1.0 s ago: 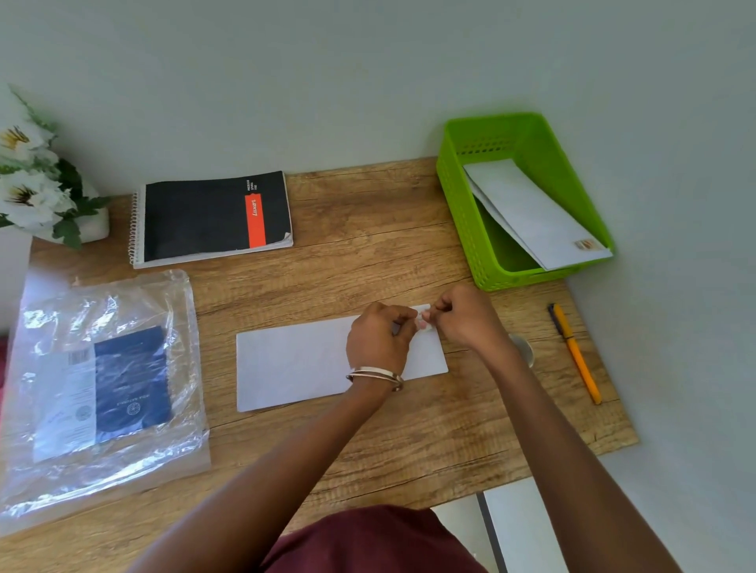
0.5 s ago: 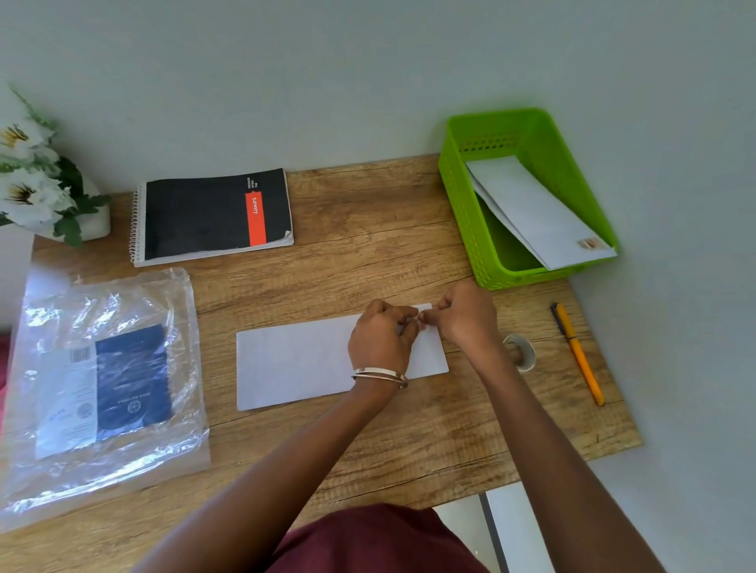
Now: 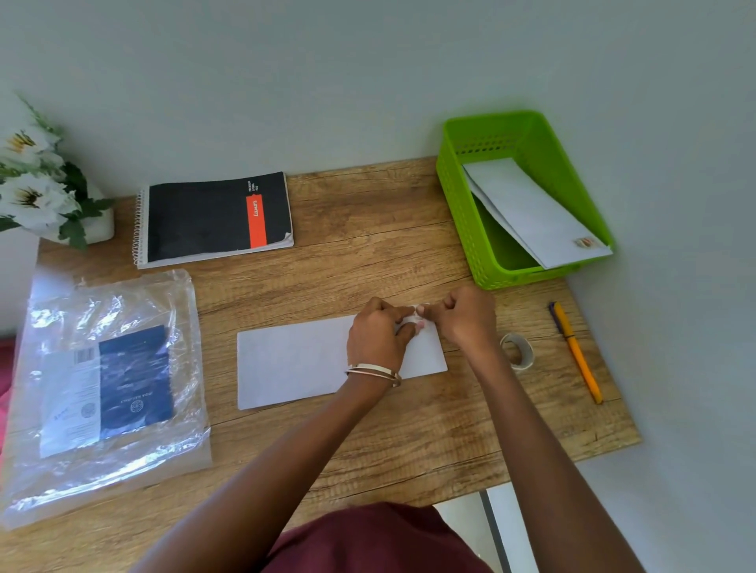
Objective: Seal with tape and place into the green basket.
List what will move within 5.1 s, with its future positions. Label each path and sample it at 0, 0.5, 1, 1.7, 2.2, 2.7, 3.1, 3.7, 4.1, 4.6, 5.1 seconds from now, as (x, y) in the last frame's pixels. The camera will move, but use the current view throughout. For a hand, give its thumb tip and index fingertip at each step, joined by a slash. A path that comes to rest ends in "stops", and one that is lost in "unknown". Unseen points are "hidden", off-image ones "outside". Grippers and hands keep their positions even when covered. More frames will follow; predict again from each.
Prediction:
white envelope with stamp: (340, 357) (340, 357) (340, 357) (345, 356) (340, 357) (342, 336) (411, 283) (601, 216) (559, 210) (557, 217) (557, 217)
left hand: (417, 319)/(409, 305) (415, 323)/(408, 303) (408, 329)/(401, 307) (348, 338)/(345, 318) (263, 356)/(222, 333) (238, 303)/(245, 301) (303, 221)/(309, 212) (507, 187)/(505, 172) (468, 214)/(474, 206) (501, 324)/(499, 304) (540, 374)/(521, 325)
right hand: (417, 305)/(448, 317) (422, 328)/(437, 314) (411, 315)/(436, 310) (420, 357)/(441, 339) (420, 360)/(438, 349) (417, 338)/(431, 334) (527, 301)/(515, 300) (638, 263)/(631, 257) (592, 244)/(634, 236) (599, 312)/(604, 317) (581, 370)/(583, 364)

